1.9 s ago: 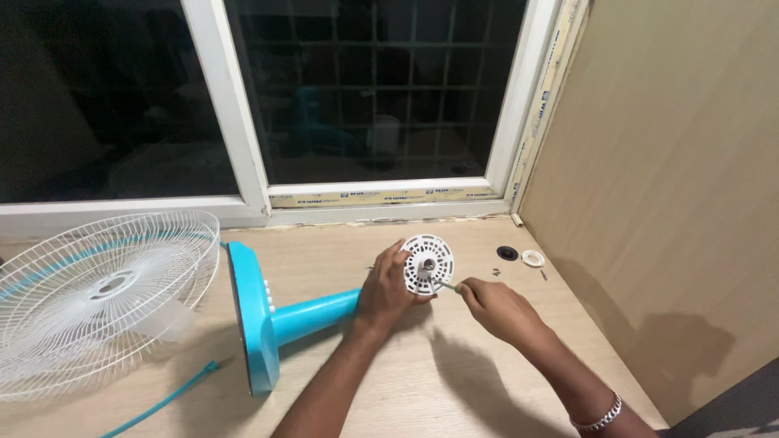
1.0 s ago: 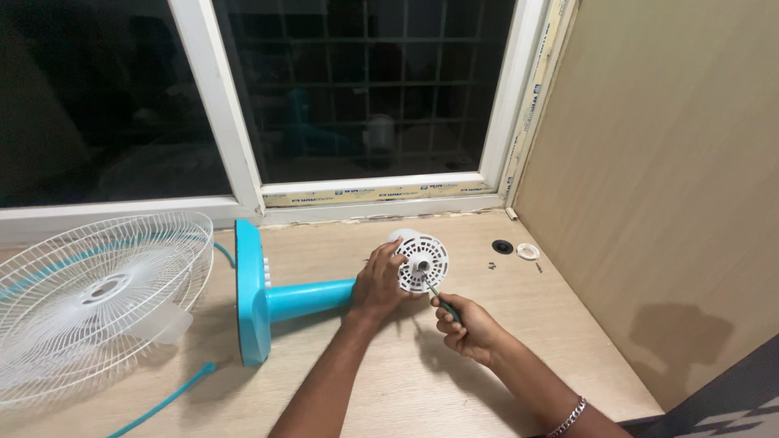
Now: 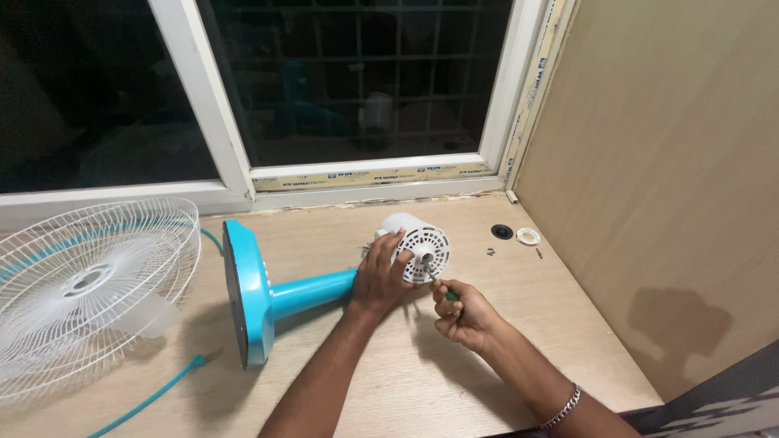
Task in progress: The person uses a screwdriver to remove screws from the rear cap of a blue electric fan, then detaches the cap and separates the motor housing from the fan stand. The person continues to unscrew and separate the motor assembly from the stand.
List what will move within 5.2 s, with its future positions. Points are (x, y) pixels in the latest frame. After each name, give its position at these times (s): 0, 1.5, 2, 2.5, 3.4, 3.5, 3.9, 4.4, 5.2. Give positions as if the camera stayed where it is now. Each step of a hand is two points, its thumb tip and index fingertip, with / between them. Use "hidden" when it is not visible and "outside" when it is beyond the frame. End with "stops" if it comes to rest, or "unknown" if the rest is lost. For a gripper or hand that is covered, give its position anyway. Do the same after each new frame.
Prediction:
blue fan stand with white motor housing: (316, 291) (314, 295) (313, 299) (303, 295) (298, 301) (299, 301) (304, 293) (302, 288) (305, 287)
green-handled screwdriver: (447, 292) (430, 268) (428, 265) (451, 259) (451, 255) (460, 254) (453, 273) (437, 303) (438, 295)
left hand: (422, 280)/(408, 252) (421, 271)/(404, 249) (418, 272)/(401, 245) (417, 278)/(393, 239) (425, 285)/(397, 224) (424, 285)/(396, 232) (425, 285)/(404, 226) (412, 275)/(404, 228) (407, 270)/(404, 235)
right hand: (442, 281)/(441, 286) (439, 275)/(442, 283) (445, 279)/(431, 265) (444, 265)/(449, 257) (439, 267)/(445, 250) (449, 261)/(454, 260) (455, 266)/(447, 256) (438, 291)/(427, 297) (435, 280)/(426, 293)

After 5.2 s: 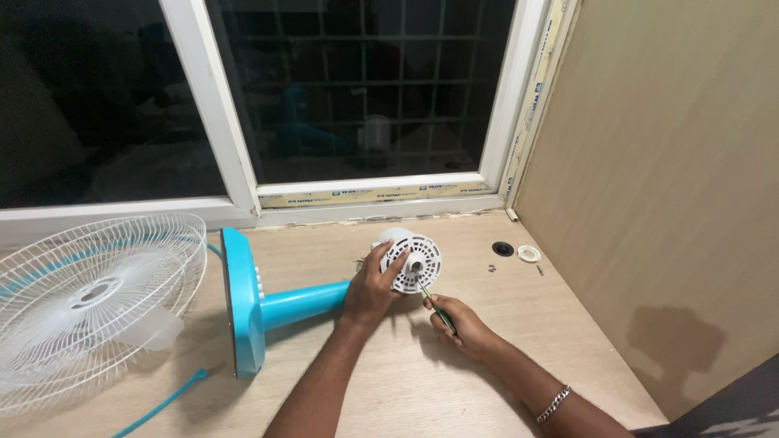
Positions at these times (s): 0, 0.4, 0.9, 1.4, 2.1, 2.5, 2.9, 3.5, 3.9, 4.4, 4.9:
green-handled screwdriver: (439, 311) (439, 308) (431, 292) (425, 286) (425, 279) (449, 304) (442, 308) (445, 307) (447, 311) (426, 289) (439, 285)
left hand: (409, 287)/(406, 252) (407, 287)/(408, 255) (417, 293)/(401, 268) (409, 286)/(396, 263) (411, 279)/(393, 261) (405, 288)/(389, 258) (408, 291)/(392, 262) (409, 294)/(392, 263) (410, 292)/(396, 265) (417, 289)/(398, 268) (415, 288)/(393, 262)
right hand: (436, 297)/(428, 309) (437, 297)/(429, 305) (430, 296)/(437, 307) (431, 289)/(442, 300) (435, 290)/(432, 287) (442, 285)/(436, 299) (430, 289)/(429, 298) (431, 290)/(431, 295) (428, 289)/(430, 296) (439, 298)/(437, 305) (435, 289)/(437, 296)

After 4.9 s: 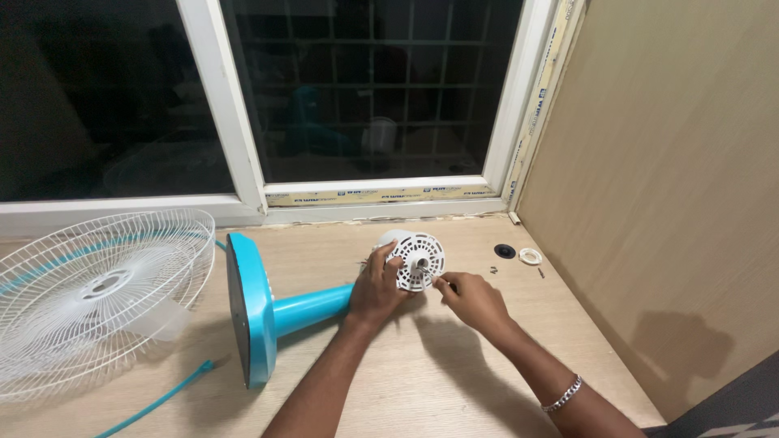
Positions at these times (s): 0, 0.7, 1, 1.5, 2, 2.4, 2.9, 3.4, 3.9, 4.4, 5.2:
green-handled screwdriver: (444, 282) (446, 306) (446, 305) (445, 304) (440, 288) (436, 274) (451, 284) (435, 281) (432, 288) (444, 283) (436, 272)
left hand: (420, 285)/(399, 259) (414, 286)/(399, 259) (414, 289)/(399, 260) (414, 285)/(401, 259) (422, 285)/(407, 261) (419, 285)/(406, 263) (418, 287)/(392, 255) (421, 286)/(396, 255) (422, 284)/(390, 247) stops
right hand: (440, 287)/(441, 293) (436, 282)/(424, 294) (435, 282)/(423, 294) (435, 283)/(425, 294) (435, 288)/(435, 297) (445, 280)/(440, 282) (439, 286)/(434, 272) (432, 286)/(434, 282) (430, 289)/(435, 285) (424, 281)/(432, 273) (421, 276)/(429, 268)

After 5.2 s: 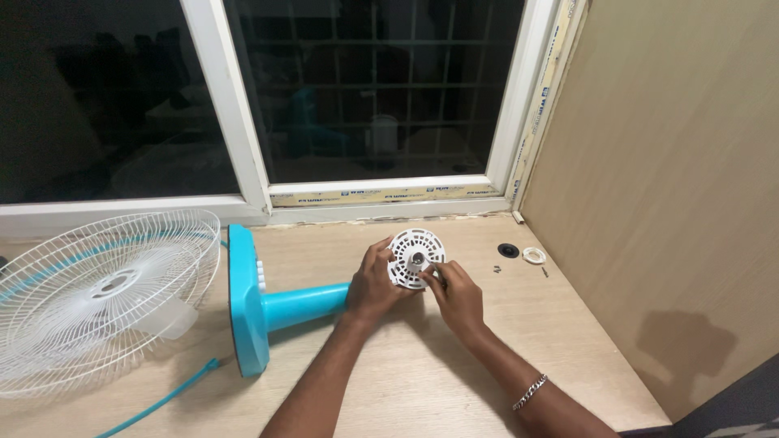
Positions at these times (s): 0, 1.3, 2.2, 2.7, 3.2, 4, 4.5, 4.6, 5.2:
blue fan stand with white motor housing: (312, 304) (311, 294) (311, 291) (315, 293) (317, 293) stops
round white vented motor cap: (415, 258) (418, 271) (418, 273) (423, 279) (422, 281) (426, 289) stops
green-handled screwdriver: (438, 275) (519, 259) (475, 253) (480, 252) (495, 241) (456, 231) (443, 241) (440, 242) (447, 234)
left hand: (422, 285)/(390, 251) (416, 296)/(395, 262) (417, 307)/(402, 251) (423, 308)/(403, 260) (423, 314)/(401, 262) (420, 315)/(405, 266) (415, 311)/(406, 263) (413, 311)/(408, 264) (416, 298)/(404, 268)
right hand: (423, 279)/(431, 271) (499, 257)/(507, 266) (469, 261)/(468, 248) (473, 253)/(473, 248) (502, 225)/(497, 228) (466, 199)/(462, 213) (438, 227)/(439, 227) (433, 223)/(433, 226) (446, 226)/(440, 233)

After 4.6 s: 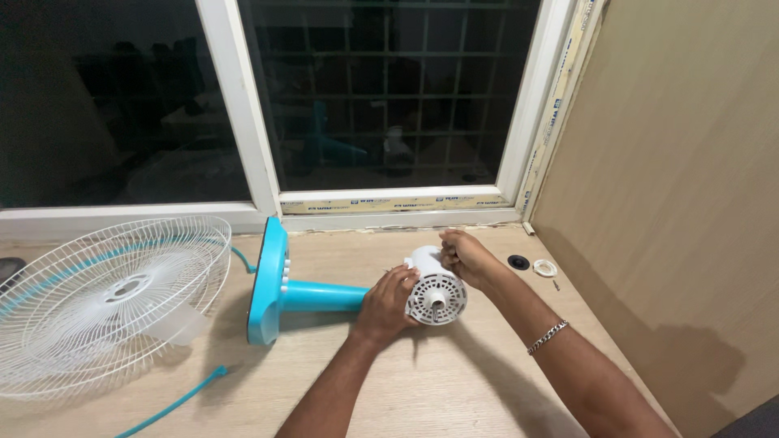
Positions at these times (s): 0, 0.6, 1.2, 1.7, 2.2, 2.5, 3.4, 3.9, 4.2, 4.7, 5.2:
blue fan stand with white motor housing: (331, 298) (331, 299) (327, 295) (324, 296) (326, 295) (326, 295) (335, 285) stops
round white vented motor cap: (436, 298) (432, 300) (430, 287) (428, 287) (431, 288) (430, 293) (500, 233) (453, 251) (425, 272) (255, 213) (69, 331)
green-handled screwdriver: (450, 252) (458, 244) (489, 245) (467, 287) (471, 290) (472, 301) (535, 267) (492, 278) (465, 300) (490, 288) (471, 292)
left hand: (424, 322)/(419, 274) (426, 308)/(415, 278) (427, 311)/(407, 264) (417, 306)/(407, 260) (409, 289)/(401, 256) (416, 295)/(395, 251) (426, 316)/(416, 264) (422, 322)/(420, 263) (407, 261)/(391, 236) (223, 242)/(211, 222) (42, 323)/(36, 343)
right hand: (443, 233)/(443, 236) (458, 236)/(451, 243) (470, 242)/(471, 238) (444, 296)/(457, 280) (453, 294)/(446, 288) (454, 295)/(445, 289) (514, 253)/(514, 249) (475, 278)/(474, 266) (450, 299)/(446, 288) (468, 278)/(474, 277) (452, 292)/(454, 288)

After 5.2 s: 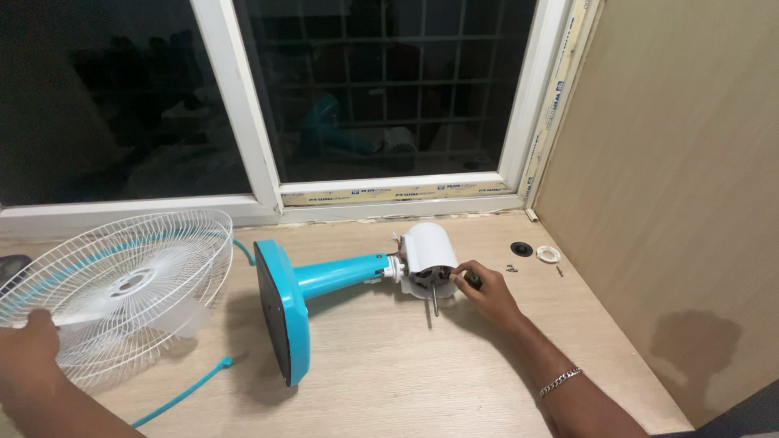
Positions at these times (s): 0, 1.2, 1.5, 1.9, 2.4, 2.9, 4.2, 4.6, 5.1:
blue fan stand with white motor housing: (344, 274) (338, 273) (341, 272) (353, 247) (353, 241) (355, 232) (351, 234) (352, 235) (365, 233)
left hand: (39, 314)/(35, 333) (420, 286)/(412, 251) (414, 275)/(420, 258) (407, 269)/(417, 258) (401, 267)/(411, 254) (385, 259)/(395, 256) (403, 317)/(390, 248) (405, 306)/(391, 247) (411, 317)/(405, 255)
right hand: (454, 280)/(455, 276) (485, 281)/(484, 272) (474, 280)/(477, 273) (475, 278)/(476, 268) (468, 236)/(463, 230) (461, 254)/(455, 260) (443, 297)/(445, 247) (441, 303)/(445, 250) (454, 308)/(460, 239)

